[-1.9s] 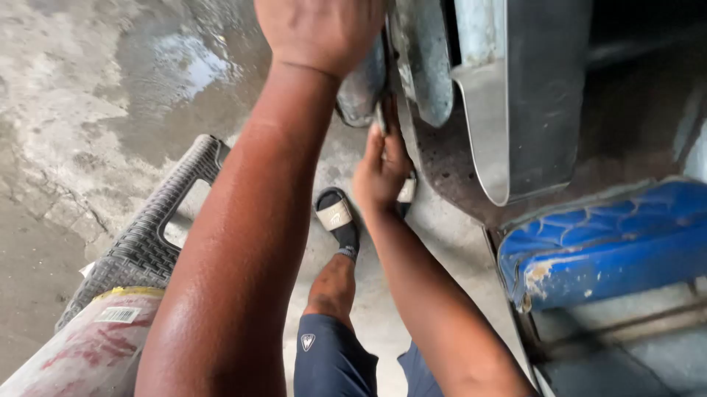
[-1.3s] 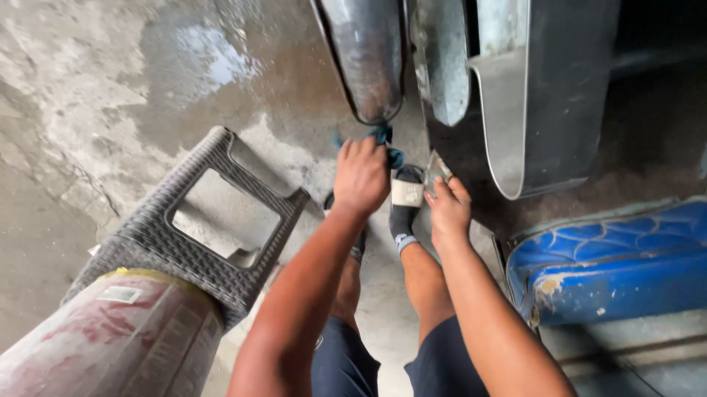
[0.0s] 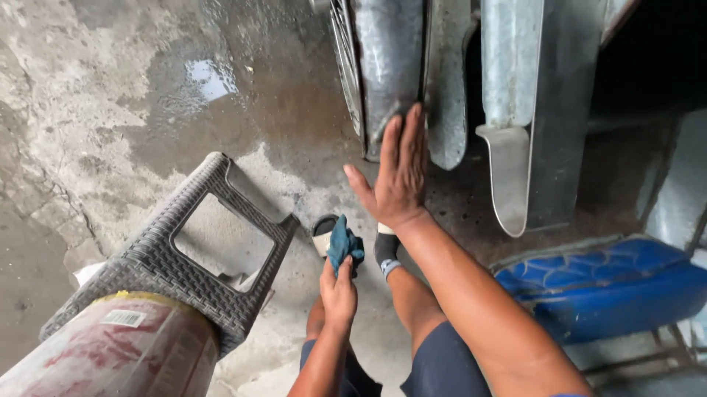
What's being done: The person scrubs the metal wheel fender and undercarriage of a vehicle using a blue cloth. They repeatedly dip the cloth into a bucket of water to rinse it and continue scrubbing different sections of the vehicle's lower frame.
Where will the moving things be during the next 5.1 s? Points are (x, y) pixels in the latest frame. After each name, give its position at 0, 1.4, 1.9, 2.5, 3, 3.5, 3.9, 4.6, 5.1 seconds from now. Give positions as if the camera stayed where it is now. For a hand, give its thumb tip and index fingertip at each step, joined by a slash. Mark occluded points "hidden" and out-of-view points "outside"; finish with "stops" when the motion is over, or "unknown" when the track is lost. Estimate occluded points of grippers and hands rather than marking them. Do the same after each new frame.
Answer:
blue cloth: (342, 244) (357, 245) (358, 246) (361, 242) (359, 238) (356, 245) (358, 131) (372, 142) (291, 164)
small gray piece of sandpaper: (395, 117) hidden hidden hidden hidden hidden hidden (433, 202) (410, 164)
left hand: (348, 262)/(352, 254) (361, 268)/(364, 263) (364, 267)/(364, 250) (366, 268)/(367, 252) (365, 266)/(367, 255) (364, 266)/(364, 250) (390, 179)/(377, 141) (400, 189)/(409, 155) (302, 176)/(294, 148)
right hand: (344, 162)/(396, 106) (348, 146)/(406, 88) (348, 134)/(405, 74) (338, 75)/(405, 9) (330, 65)/outside (319, 74)/outside (355, 88)/(385, 31) (438, 225)/(445, 195) (338, 173)/(364, 118)

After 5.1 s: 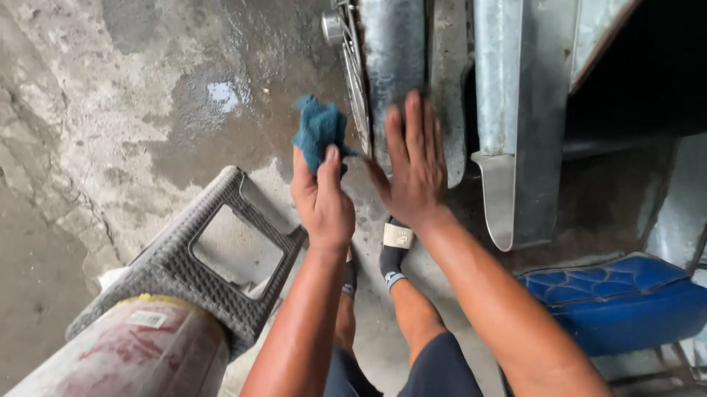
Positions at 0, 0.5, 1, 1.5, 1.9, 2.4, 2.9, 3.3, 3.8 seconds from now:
blue cloth: (320, 132) (315, 145) (344, 140) (347, 118) (353, 114) (353, 124) (361, 108) (349, 114) (357, 92)
small gray piece of sandpaper: (432, 142) (411, 98) hidden hidden hidden hidden hidden hidden hidden
left hand: (330, 145)/(324, 117) (327, 165)/(322, 136) (350, 168)/(334, 129) (362, 142)/(343, 105) (369, 152)/(353, 111) (367, 160)/(354, 119) (375, 162)/(367, 123) (367, 164)/(361, 129) (383, 164)/(377, 125)
right hand: (361, 147)/(393, 93) (362, 140)/(397, 93) (365, 155)/(402, 107) (353, 93)/(395, 31) (371, 118)/(409, 67) (357, 77)/(402, 12) (351, 67)/(381, 5) (377, 41)/outside (360, 60)/(380, 1)

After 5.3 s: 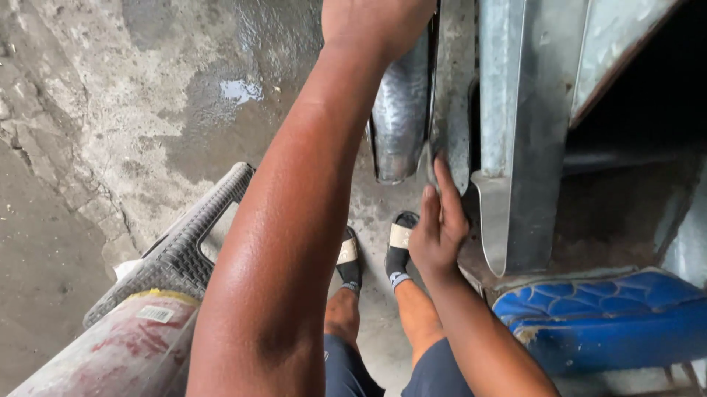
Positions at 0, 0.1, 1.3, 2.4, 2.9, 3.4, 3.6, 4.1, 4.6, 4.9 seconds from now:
blue cloth: hidden hidden (313, 161) (274, 166) (287, 170) (324, 163) (376, 191) (528, 311) (517, 297) (553, 300)
small gray piece of sandpaper: (431, 165) (432, 136) (386, 94) hidden hidden hidden hidden (497, 272) (534, 269) (520, 321)
right hand: (429, 186)/(437, 158) (427, 172)/(436, 143) (347, 142)/(383, 90) (312, 102)/(365, 48) (338, 139)/(386, 87) (341, 142)/(386, 83) (364, 210)/(414, 170) (445, 285)/(490, 267) (499, 268)/(531, 262) (516, 307)/(519, 307)

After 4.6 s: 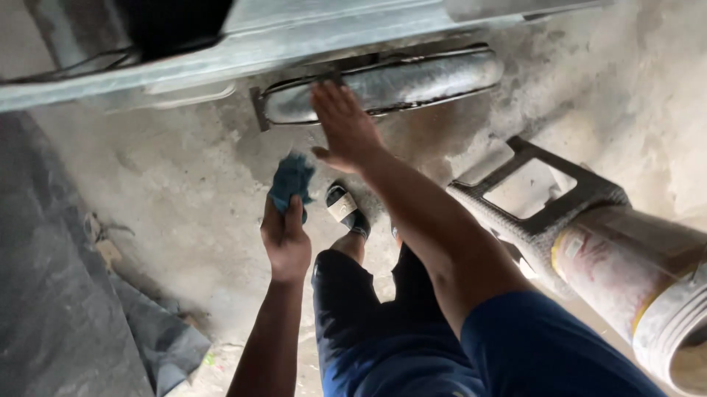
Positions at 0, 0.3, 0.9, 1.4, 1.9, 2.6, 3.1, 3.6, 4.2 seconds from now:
blue cloth: (292, 182) (317, 110) (349, 40) (358, 40) (351, 42) (350, 36) (349, 36) (328, 36) (326, 44)
small gray piece of sandpaper: (329, 81) (456, 40) hidden hidden hidden hidden hidden hidden hidden
left hand: (289, 199)/(290, 185) (318, 123)/(319, 110) (359, 43)/(347, 30) (362, 49)/(354, 34) (349, 45)/(341, 42) (350, 45)/(341, 37) (349, 44)/(340, 36) (326, 45)/(317, 35) (322, 47)/(315, 37)
right hand: (311, 148)/(319, 88) (410, 72)/(439, 36) (437, 56)/(441, 40) (421, 56)/(438, 33) (441, 69)/(450, 34) (439, 59)/(454, 35) (431, 50)/(440, 34) (451, 48)/(455, 26) (420, 66)/(445, 40)

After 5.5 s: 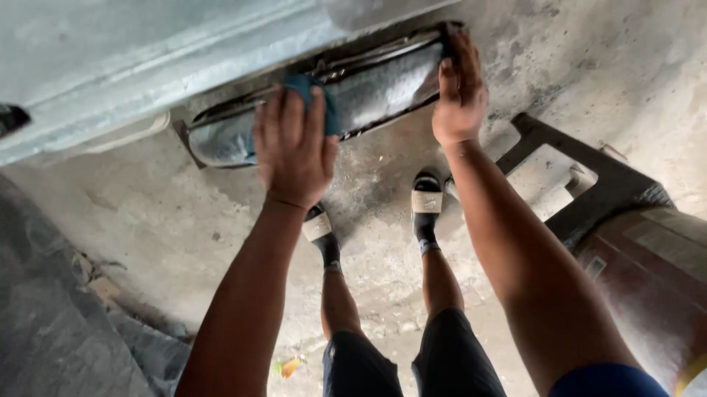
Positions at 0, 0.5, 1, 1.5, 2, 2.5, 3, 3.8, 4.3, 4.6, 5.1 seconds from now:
blue cloth: (305, 99) (410, 63) (234, 105) (252, 94) (252, 95) (250, 97) (256, 102) stops
small gray piece of sandpaper: (447, 46) (531, 46) (465, 60) (384, 77) hidden hidden hidden hidden (425, 36) (364, 66) (392, 48)
left hand: (331, 127)/(313, 85) (457, 78)/(462, 39) (241, 115)/(221, 97) (259, 105)/(235, 87) (259, 103)/(236, 87) (259, 103)/(235, 87) (264, 104)/(240, 90) (263, 107)/(239, 90) (266, 107)/(244, 89) stops
right hand: (450, 57)/(456, 26) (543, 46)/(533, 35) (371, 75)/(361, 66) (359, 86)/(362, 60) (361, 72)/(353, 75) (370, 58)/(376, 63) (400, 50)/(400, 53) (365, 53)/(364, 60) (393, 33)/(386, 25) (355, 57)/(347, 51) (365, 50)/(366, 48)

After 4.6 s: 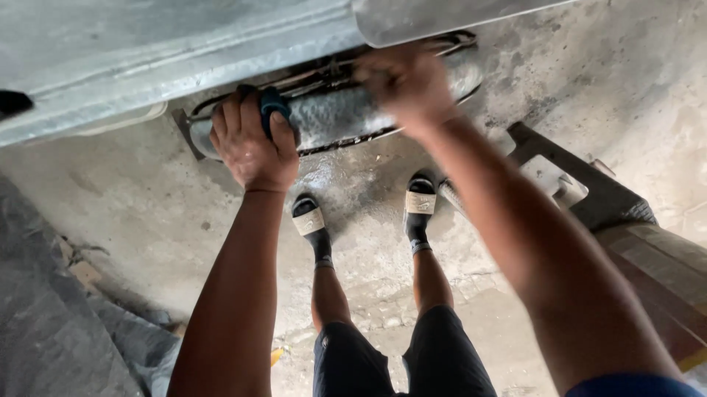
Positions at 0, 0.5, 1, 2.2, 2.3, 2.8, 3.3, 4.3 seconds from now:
blue cloth: (272, 105) (273, 104) (275, 106) (275, 109) (271, 110) (276, 112) (279, 108) (412, 88)
small gray piece of sandpaper: (381, 77) (410, 62) (436, 52) (422, 61) (439, 55) (423, 66) (385, 72) (534, 191)
left hand: (282, 116)/(258, 93) (281, 115)/(260, 95) (281, 114)/(258, 90) (283, 120)/(260, 99) (281, 119)/(259, 99) (285, 118)/(262, 94) (285, 120)/(264, 95) (462, 97)/(454, 60)
right hand: (372, 67)/(365, 61) (383, 61)/(383, 59) (401, 54)/(403, 49) (387, 68)/(390, 65) (404, 61)/(406, 58) (393, 68)/(391, 56) (371, 75)/(374, 66) (527, 183)/(533, 178)

